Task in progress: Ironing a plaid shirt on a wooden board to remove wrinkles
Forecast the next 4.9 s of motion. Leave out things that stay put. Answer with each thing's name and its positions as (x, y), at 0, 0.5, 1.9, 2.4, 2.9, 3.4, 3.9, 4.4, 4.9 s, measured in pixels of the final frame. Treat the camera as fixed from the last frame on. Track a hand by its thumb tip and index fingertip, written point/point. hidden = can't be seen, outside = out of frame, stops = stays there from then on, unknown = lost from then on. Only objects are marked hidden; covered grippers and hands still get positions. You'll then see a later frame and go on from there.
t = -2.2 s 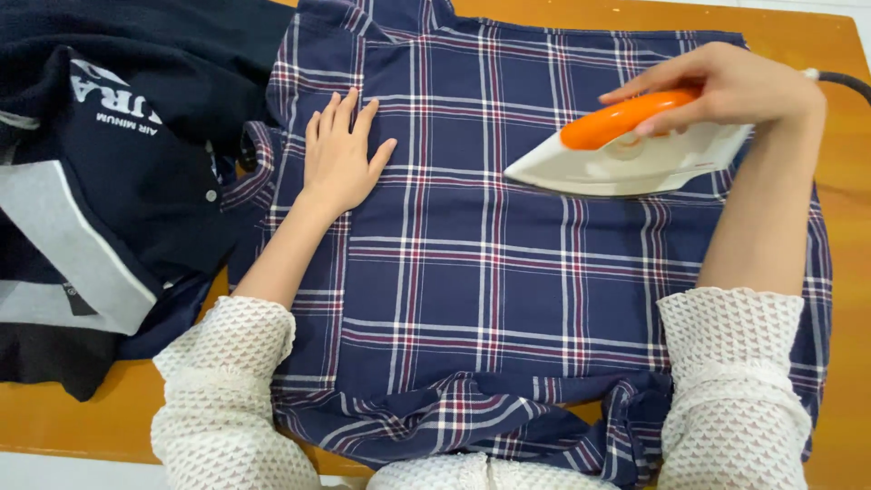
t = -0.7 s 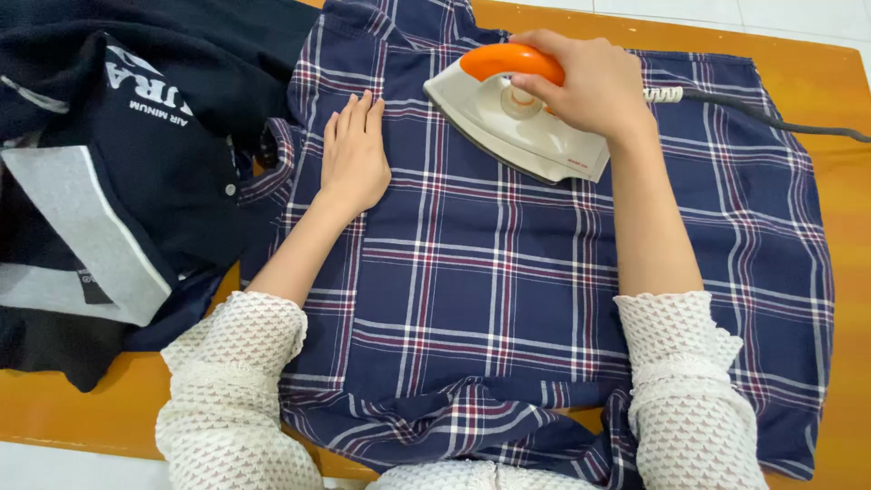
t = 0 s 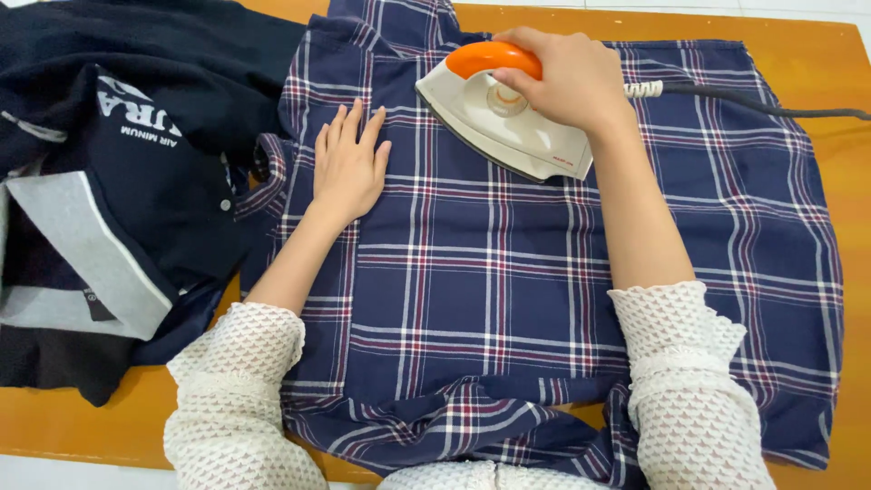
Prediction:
white iron with orange handle: (510, 112) (560, 99) (741, 96) (709, 122) (682, 146) (644, 141) (589, 125) (542, 112) (525, 141)
right hand: (497, 80)/(505, 41) (552, 75)/(558, 38) (765, 49)/(778, 38) (729, 103)/(716, 68) (703, 137)/(672, 101) (659, 114)/(634, 76) (588, 96)/(577, 59) (535, 89)/(532, 51) (524, 134)/(500, 100)

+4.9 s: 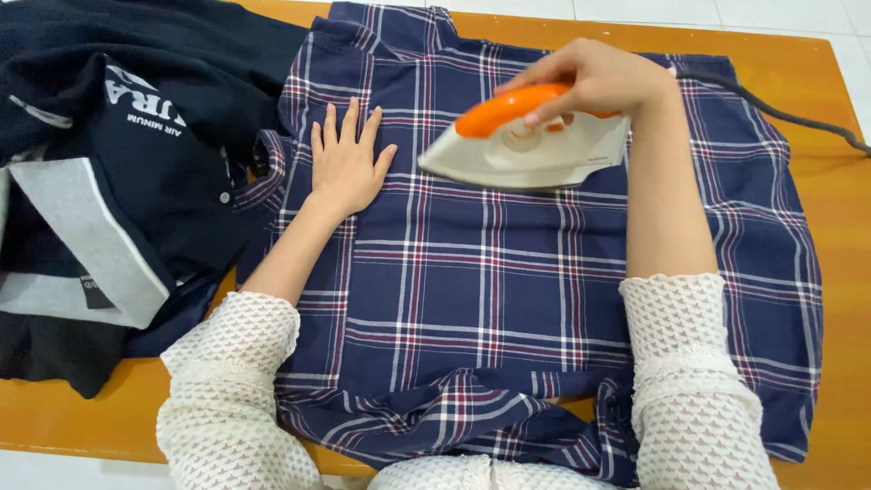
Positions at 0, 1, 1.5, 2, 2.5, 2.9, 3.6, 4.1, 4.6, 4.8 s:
white iron with orange handle: (528, 142) (502, 106) (524, 125) (568, 143) (669, 117) (711, 129) (744, 99) (725, 131) (686, 121) (637, 135)
right hand: (527, 135)/(503, 101) (490, 79)/(495, 44) (516, 120)/(504, 80) (562, 128)/(556, 87) (678, 81)/(684, 52) (722, 110)/(725, 73) (755, 63)/(767, 51) (747, 109)/(736, 72) (707, 88)/(696, 55) (649, 119)/(630, 86)

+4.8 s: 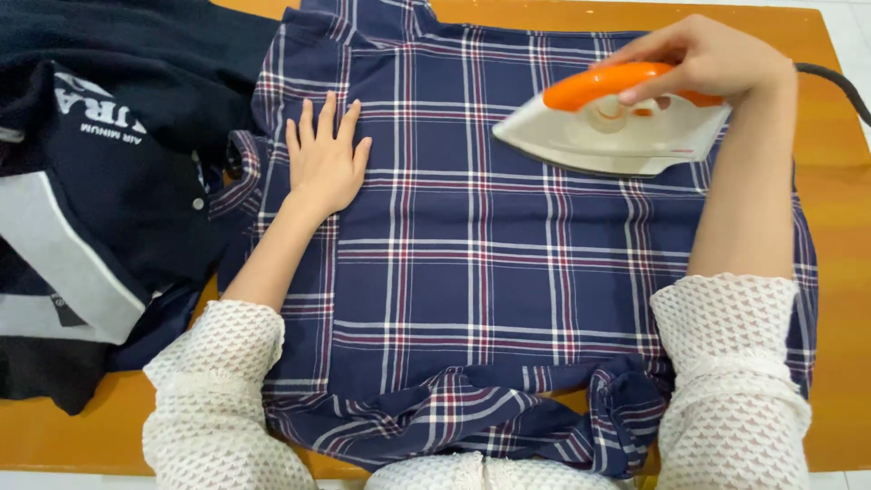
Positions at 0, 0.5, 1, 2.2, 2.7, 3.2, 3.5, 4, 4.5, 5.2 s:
white iron with orange handle: (614, 124) (541, 109) (494, 90) (442, 102) (436, 110) (427, 98) (428, 88) (446, 129) (448, 79) (466, 86)
left hand: (366, 142)/(354, 101) (363, 140)/(351, 100) (361, 138)/(345, 98) (311, 133)/(306, 86) (311, 133)/(303, 84) (313, 135)/(303, 84) (314, 129)/(305, 83) (312, 117)/(308, 79) (321, 91)/(323, 48) (324, 93)/(327, 62)
right hand: (624, 107)/(605, 74) (539, 79)/(532, 42) (487, 54)/(492, 16) (430, 85)/(426, 45) (421, 88)/(407, 51) (411, 65)/(415, 34) (411, 63)/(423, 49) (436, 113)/(418, 75) (434, 39)/(452, 24) (457, 51)/(469, 22)

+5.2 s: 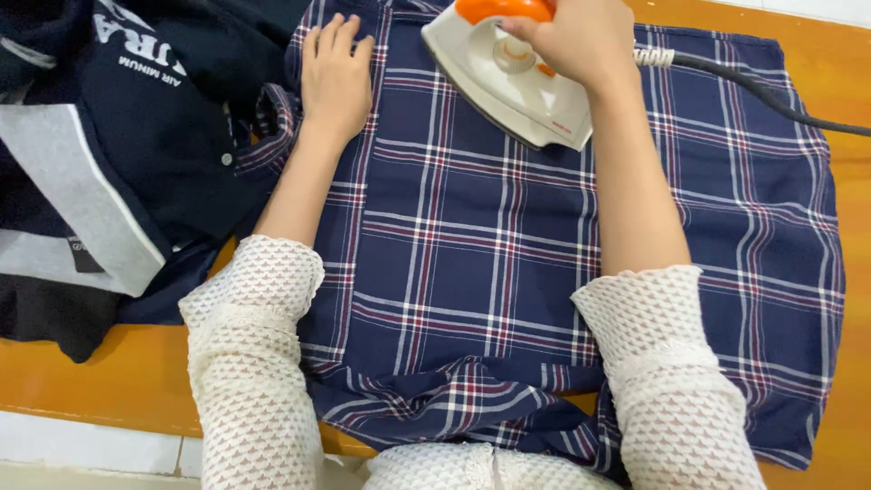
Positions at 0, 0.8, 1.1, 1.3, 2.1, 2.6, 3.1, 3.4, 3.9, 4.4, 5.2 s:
white iron with orange handle: (513, 71) (672, 78) (759, 86) (792, 91) (795, 131) (659, 209) (655, 200) (652, 199) (551, 184) (676, 193) (820, 202)
left hand: (361, 68)/(367, 35) (414, 92)/(390, 55) (414, 92)/(390, 56) (414, 92)/(390, 57) (461, 129)/(470, 87) (453, 121)/(458, 75) (468, 161)/(481, 139) (433, 183)/(456, 148) (397, 165)/(424, 129) (432, 179)/(430, 132) (427, 173)/(431, 131)
right hand: (508, 33)/(524, 4) (670, 41)/(688, 34) (765, 36)/(770, 37) (800, 47)/(808, 52) (807, 106)/(830, 70) (649, 208)/(639, 155) (649, 203)/(645, 149) (649, 203)/(644, 152) (532, 182)/(528, 130) (669, 203)/(661, 154) (849, 193)/(865, 174)

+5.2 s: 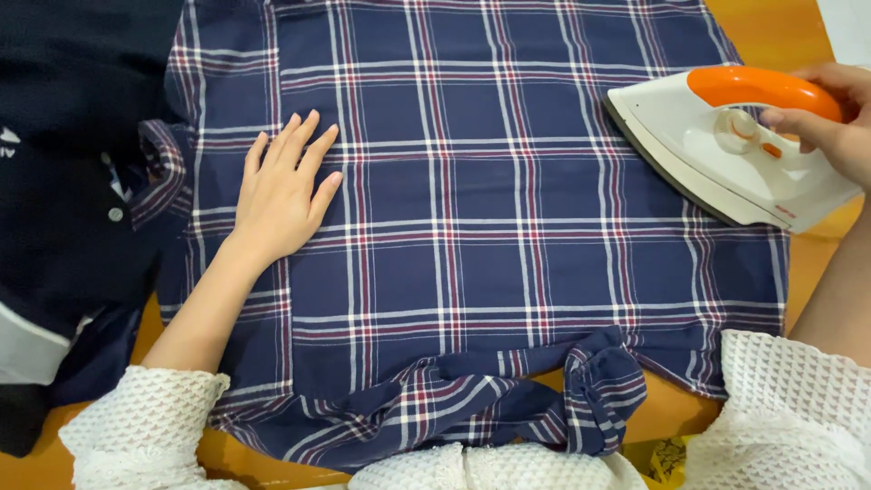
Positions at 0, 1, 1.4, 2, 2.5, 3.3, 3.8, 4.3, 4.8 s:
white iron with orange handle: (736, 144) outside (861, 55) (814, 96) stops
navy plaid shirt: (479, 207) (479, 207) (479, 207) (479, 207) (479, 207) (469, 217) (476, 224) (483, 219) (478, 247)
left hand: (338, 176)/(333, 129) (335, 169)/(327, 121) (338, 170)/(332, 122) (318, 166)/(310, 129) (296, 160)/(273, 116) (321, 202)/(295, 146) (309, 154)/(269, 125) (242, 37)/(225, 17) (201, 146)/(207, 121)
right hand: (768, 122)/(781, 99) outside outside (813, 115)/(800, 102) (652, 157)/(650, 121) (646, 194)/(640, 155) (657, 141)/(651, 125) (634, 48)/outside (707, 88)/(719, 75)

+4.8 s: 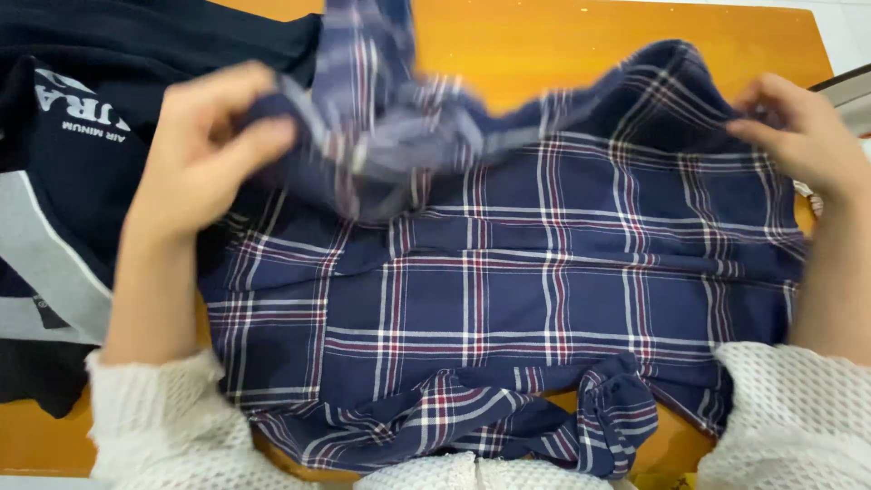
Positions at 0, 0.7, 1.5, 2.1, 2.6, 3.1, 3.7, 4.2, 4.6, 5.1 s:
navy plaid shirt: (510, 259) (509, 315) (524, 87) (414, 280) (481, 127) (490, 66) (529, 191) (525, 192) (534, 170) (531, 170)
left hand: (293, 145)/(300, 126) (334, 306)/(361, 201) (296, 47)/(274, 15) (269, 244)/(289, 192) (335, 105)/(345, 64) (323, 59)/(304, 3) (273, 257)/(273, 232) (427, 142)/(397, 73) (391, 84)/(388, 55) (407, 301)/(461, 256)
right hand: (735, 133)/(747, 122) (681, 285)/(637, 215) (736, 122)/(755, 101) (579, 405)/(551, 361) (624, 151)/(593, 124) (685, 56)/(684, 25) (716, 324)/(691, 291) (608, 199)/(619, 153) (624, 159)/(629, 122) (623, 154)/(628, 119)

